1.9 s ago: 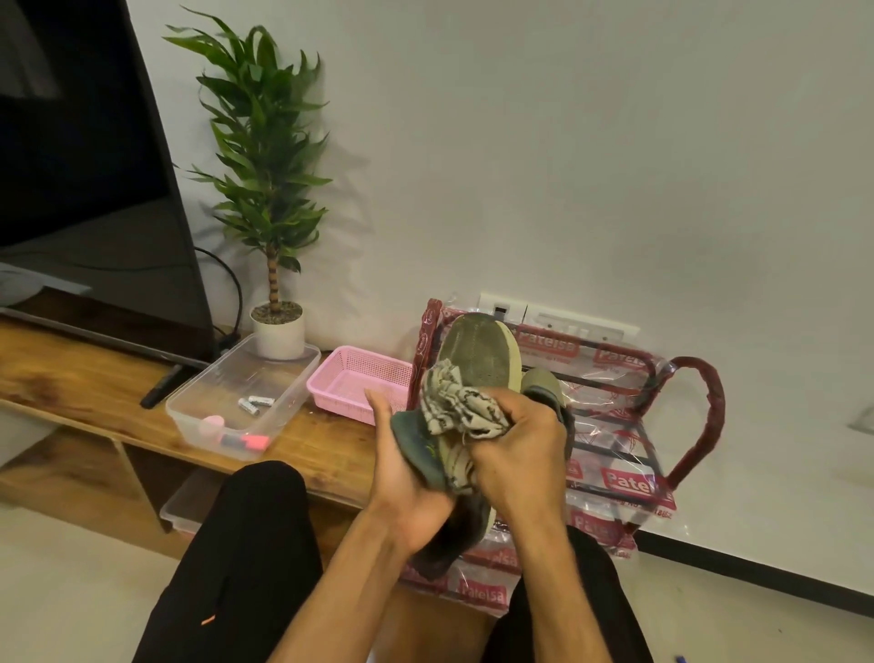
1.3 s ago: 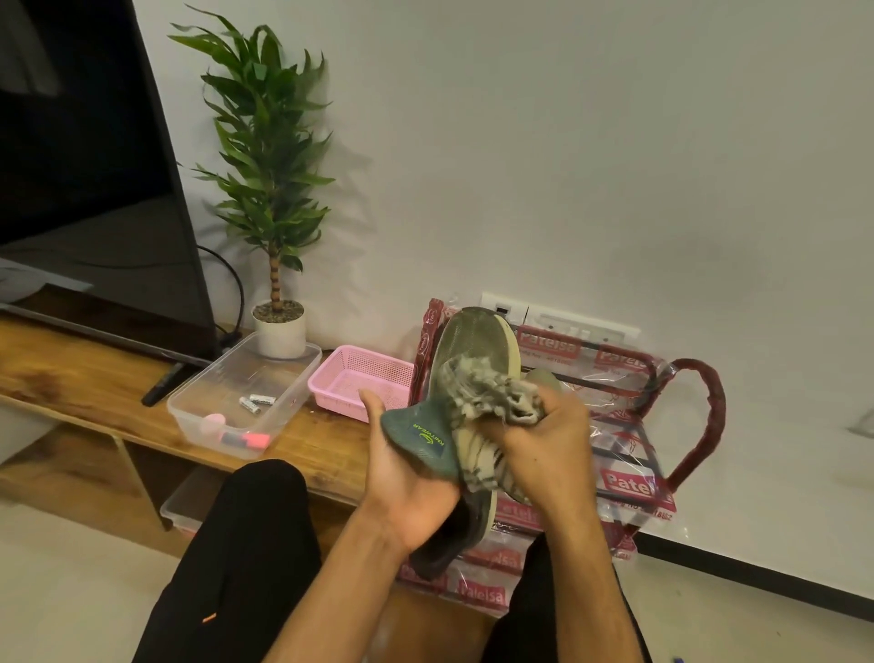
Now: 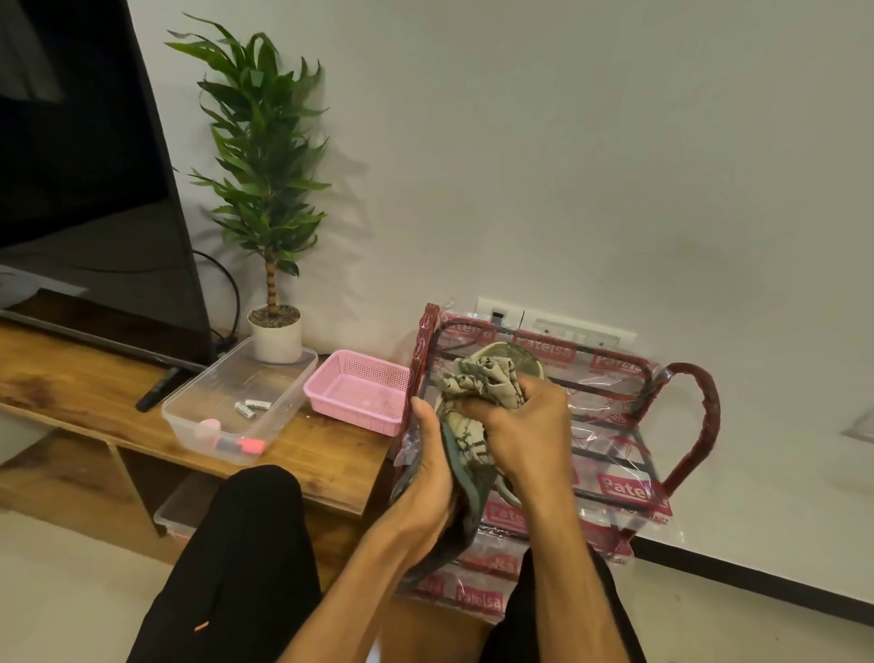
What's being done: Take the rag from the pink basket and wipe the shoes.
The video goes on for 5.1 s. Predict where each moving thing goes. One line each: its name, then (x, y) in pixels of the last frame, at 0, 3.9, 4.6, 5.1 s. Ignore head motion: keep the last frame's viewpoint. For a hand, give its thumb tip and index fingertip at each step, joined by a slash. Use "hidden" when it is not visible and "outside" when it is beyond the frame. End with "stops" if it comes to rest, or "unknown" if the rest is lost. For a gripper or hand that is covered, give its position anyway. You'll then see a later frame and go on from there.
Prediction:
beige patterned rag: (478, 403) (486, 431) (485, 424) (474, 423)
right hand: (454, 404)/(465, 393) (462, 433)/(479, 424) (455, 433)/(470, 422) (455, 423)/(469, 417)

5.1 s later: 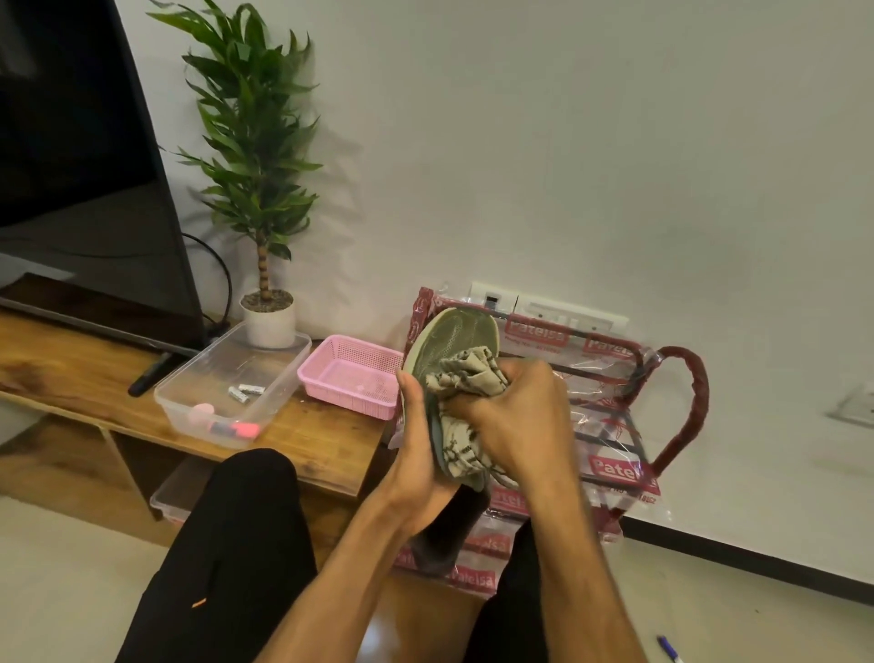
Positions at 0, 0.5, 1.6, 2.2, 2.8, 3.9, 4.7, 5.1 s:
green and grey sneaker: hidden (434, 411) (439, 396) (424, 398) (395, 400) (380, 409) (384, 422) (387, 425)
beige patterned rag: (467, 403) (518, 416) (447, 447) (529, 395) (481, 357) (479, 379) (525, 359) (534, 366)
right hand: (448, 403)/(462, 397) (493, 416)/(506, 401) (424, 453)/(431, 429) (504, 392)/(519, 370) (471, 354)/(485, 327) (476, 382)/(482, 358) (513, 359)/(533, 339) (526, 368)/(541, 346)

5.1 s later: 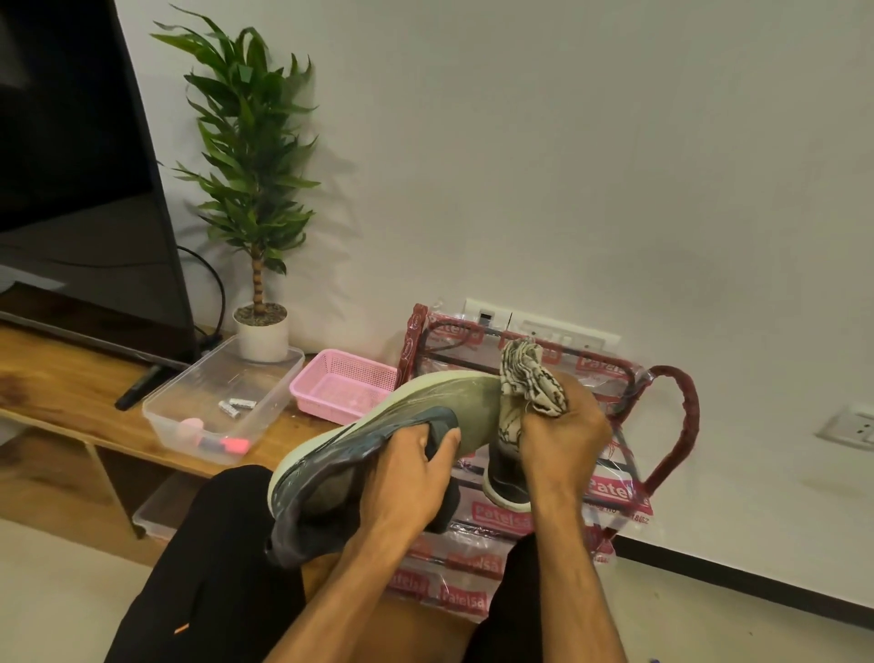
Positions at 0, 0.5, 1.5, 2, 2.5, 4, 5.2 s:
green and grey sneaker: (380, 444) (437, 441) (381, 454) (379, 458) (391, 484) (402, 429) (401, 427)
beige patterned rag: (527, 385) (528, 371) (480, 396) (490, 400) (511, 405) (489, 410) (487, 402)
left hand: (456, 427)/(448, 459) (473, 447)/(481, 433) (455, 419)/(457, 421) (478, 431)/(461, 419) (445, 406)/(495, 430) (461, 439)/(486, 422) (455, 445)/(469, 425)
right hand: (520, 388)/(534, 366) (514, 372)/(542, 343) (472, 397)/(481, 372) (483, 409)/(486, 380) (507, 417)/(514, 378) (480, 413)/(483, 385) (478, 411)/(479, 381)

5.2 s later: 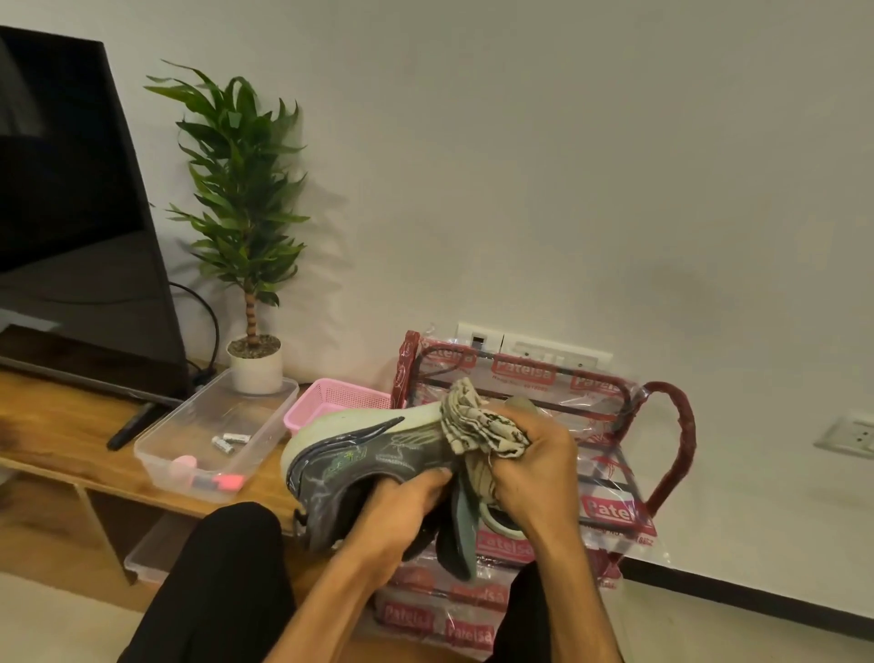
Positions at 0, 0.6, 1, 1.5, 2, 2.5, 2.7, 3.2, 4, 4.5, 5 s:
green and grey sneaker: (393, 458) (407, 476) (397, 463) (402, 457) (406, 447) (391, 466) (404, 473) (390, 490) (393, 482) (400, 466) (403, 474)
beige patterned rag: (478, 429) (478, 428) (468, 438) (499, 425) (538, 408) (454, 442) (462, 423) (436, 458) (439, 443) (476, 439) (462, 438)
left hand: (448, 474)/(461, 452) (468, 479)/(479, 485) (458, 467)/(472, 480) (452, 473)/(475, 475) (442, 464)/(462, 461) (452, 476)/(465, 478) (462, 479)/(477, 482) (453, 498)/(472, 500) (450, 494)/(467, 509) (464, 479)/(478, 484) (470, 521)/(489, 510)
right hand: (469, 439)/(469, 409) (471, 431)/(463, 408) (456, 441)/(457, 411) (491, 430)/(496, 401) (533, 412)/(542, 382) (439, 445)/(440, 427) (458, 429)/(448, 404) (436, 455)/(429, 461) (434, 444)/(424, 438) (465, 443)/(466, 422) (460, 452)/(453, 425)

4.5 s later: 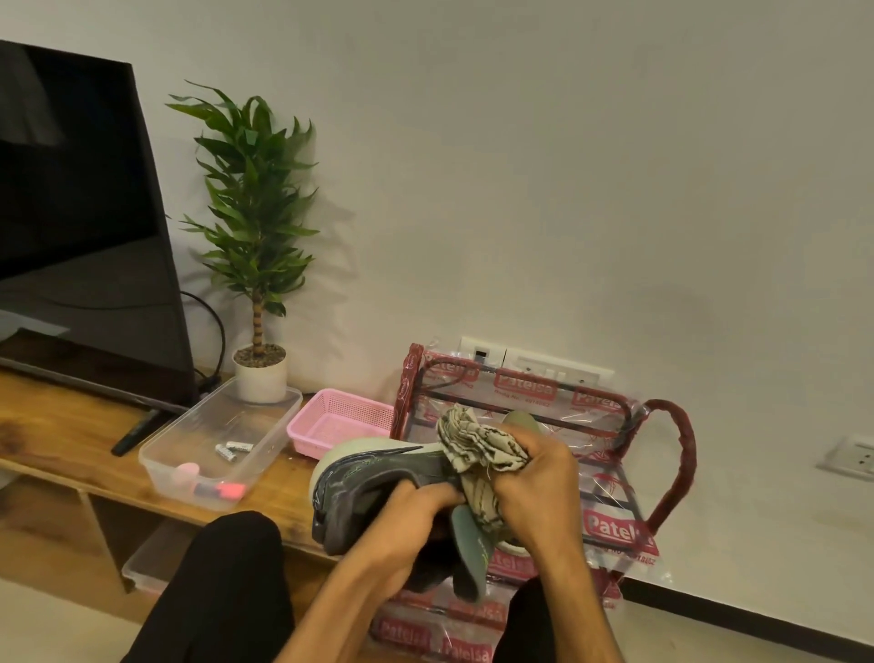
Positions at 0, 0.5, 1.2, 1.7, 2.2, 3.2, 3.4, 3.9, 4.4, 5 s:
green and grey sneaker: (403, 478) (406, 487) (436, 490) (435, 505) (434, 519) (459, 553) (458, 554) (435, 541) (431, 519) (441, 486)
beige patterned rag: (478, 454) (465, 452) (481, 424) (404, 434) (452, 421) (470, 459) (459, 453) (517, 453) (550, 453) (523, 472)
left hand: (466, 493)/(479, 498) (472, 535)/(491, 525) (496, 489)/(508, 491) unknown
right hand: (468, 457)/(469, 436) (463, 466)/(456, 439) (476, 436)/(472, 403) (397, 433)/(398, 403) (447, 421)/(452, 395) (461, 470)/(463, 440) (444, 456)/(449, 428) (506, 450)/(514, 429) (532, 447)/(547, 420) (511, 484)/(511, 446)

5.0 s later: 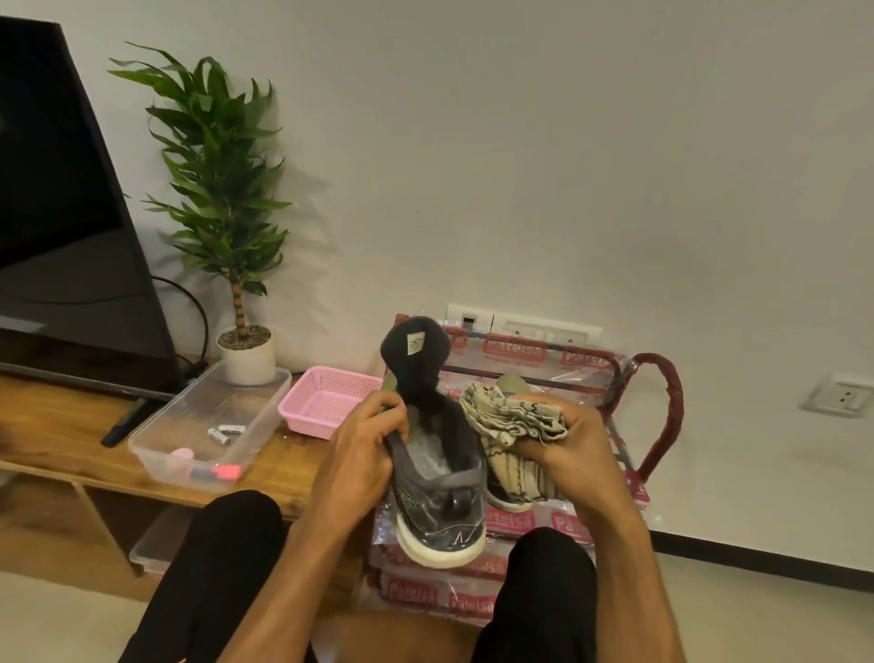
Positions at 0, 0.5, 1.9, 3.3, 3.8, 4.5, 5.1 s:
green and grey sneaker: (432, 451) (410, 418) (396, 401) (406, 414) (391, 399) (404, 424) (398, 438)
beige patterned rag: (511, 431) (470, 430) (469, 445) (488, 417) (470, 453) (519, 401) (456, 459)
left hand: (386, 437)/(404, 440) (385, 397)/(396, 408) (384, 416)/(425, 412) (394, 412)/(405, 408) (383, 404)/(378, 395) (387, 417)/(399, 417) (374, 420)/(427, 434)
right hand: (500, 443)/(498, 406) (477, 447)/(459, 426) (458, 451)/(447, 404) (479, 421)/(482, 400) (469, 466)/(477, 455) (505, 405)/(514, 368) (456, 467)/(449, 394)

